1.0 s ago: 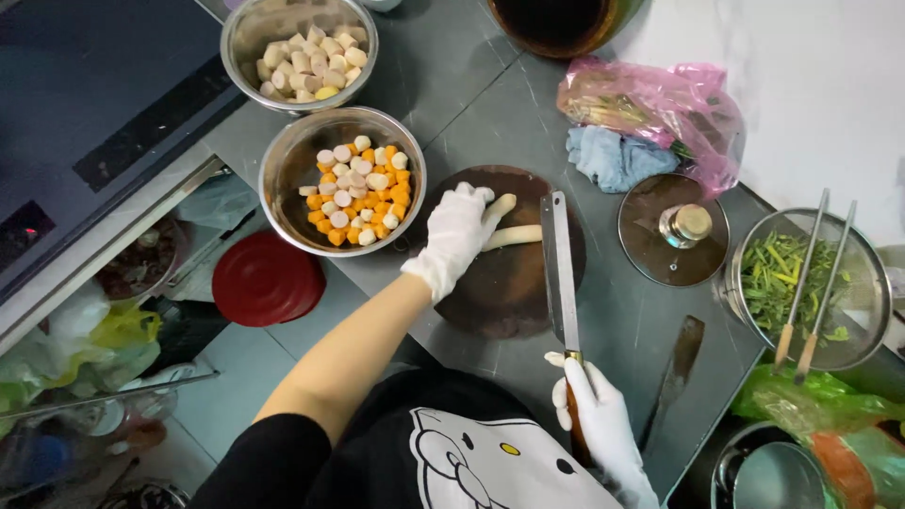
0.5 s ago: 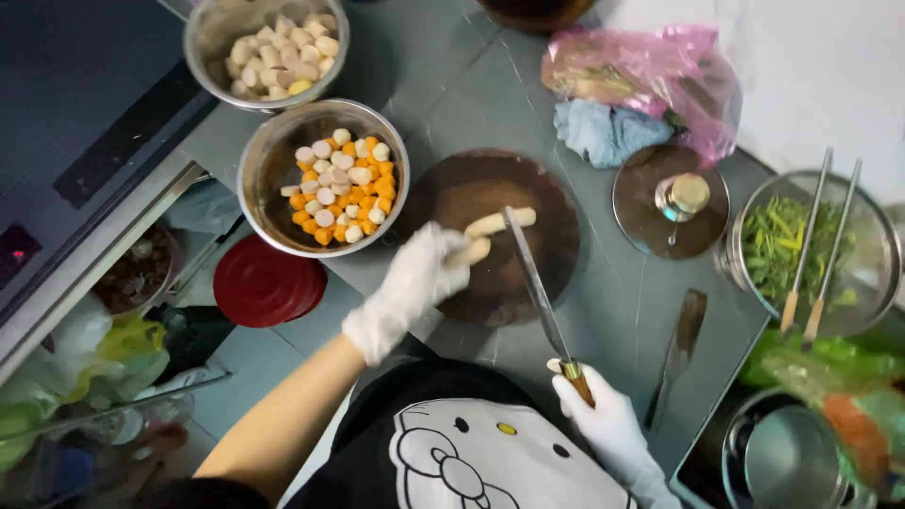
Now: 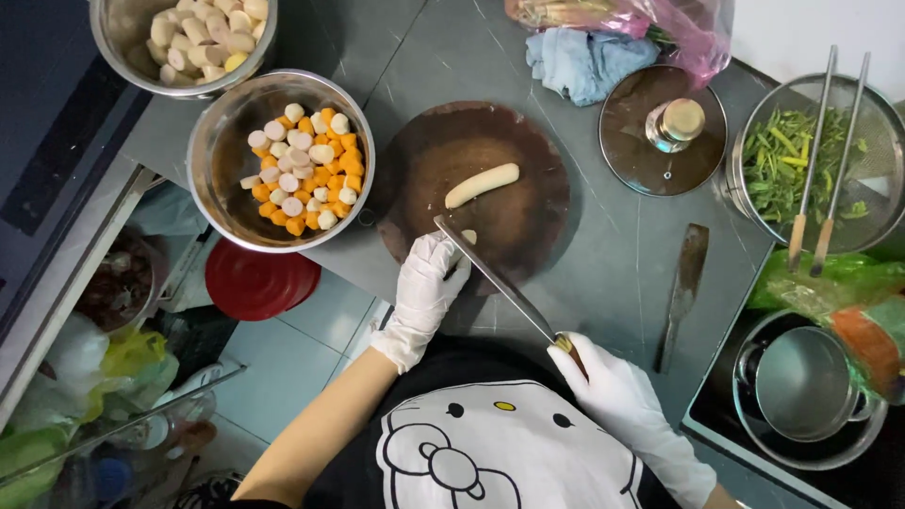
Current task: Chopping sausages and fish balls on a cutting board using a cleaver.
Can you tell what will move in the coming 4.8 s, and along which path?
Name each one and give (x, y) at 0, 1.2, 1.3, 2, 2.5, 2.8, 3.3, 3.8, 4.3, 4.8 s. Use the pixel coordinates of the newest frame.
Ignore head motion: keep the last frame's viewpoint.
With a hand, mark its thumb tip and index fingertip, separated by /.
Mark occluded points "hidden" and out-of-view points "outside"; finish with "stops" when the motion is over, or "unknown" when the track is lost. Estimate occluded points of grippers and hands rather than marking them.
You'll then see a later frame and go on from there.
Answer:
cleaver with wooden handle: (503, 287) (501, 257) (507, 263) (464, 243) (518, 288) (528, 278) (513, 290) (515, 295) (465, 246) (514, 268)
left hand: (466, 263)/(470, 235) (465, 261)/(449, 253) (464, 260)/(447, 254) (465, 261)/(455, 260) (462, 257)/(448, 257) (460, 258)/(446, 249) (459, 260)/(439, 256) stops
right hand: (561, 355)/(568, 341) (555, 315)/(554, 327) (565, 323)/(561, 337) (521, 303)/(534, 309) (570, 339)/(580, 344) (589, 341)/(583, 355) (574, 353)/(580, 352) (570, 352)/(576, 355) (513, 300)/(523, 306) (574, 331)/(566, 346)

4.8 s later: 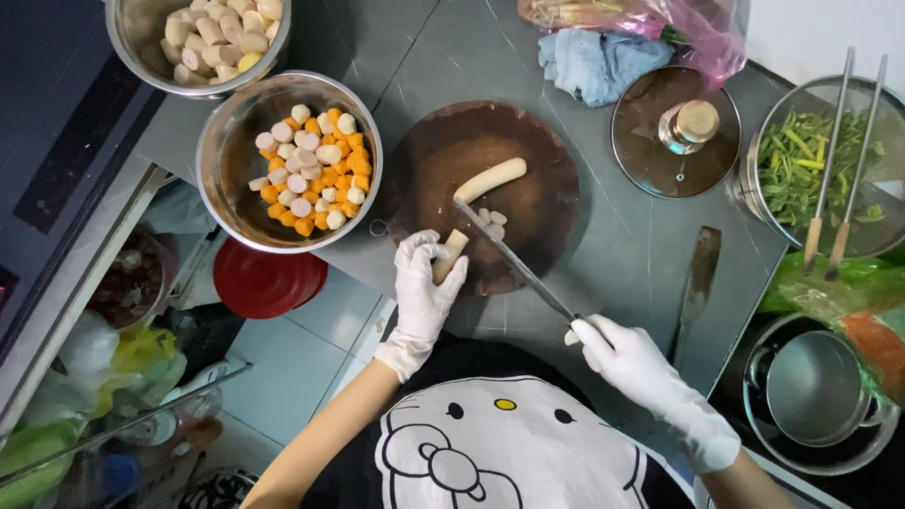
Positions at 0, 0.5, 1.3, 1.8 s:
cleaver with wooden handle: (520, 266) (514, 286) (514, 260) (500, 281)
right hand: (582, 329)/(573, 345) (571, 349)/(578, 350) (567, 319)/(564, 337) (557, 342)/(566, 340)

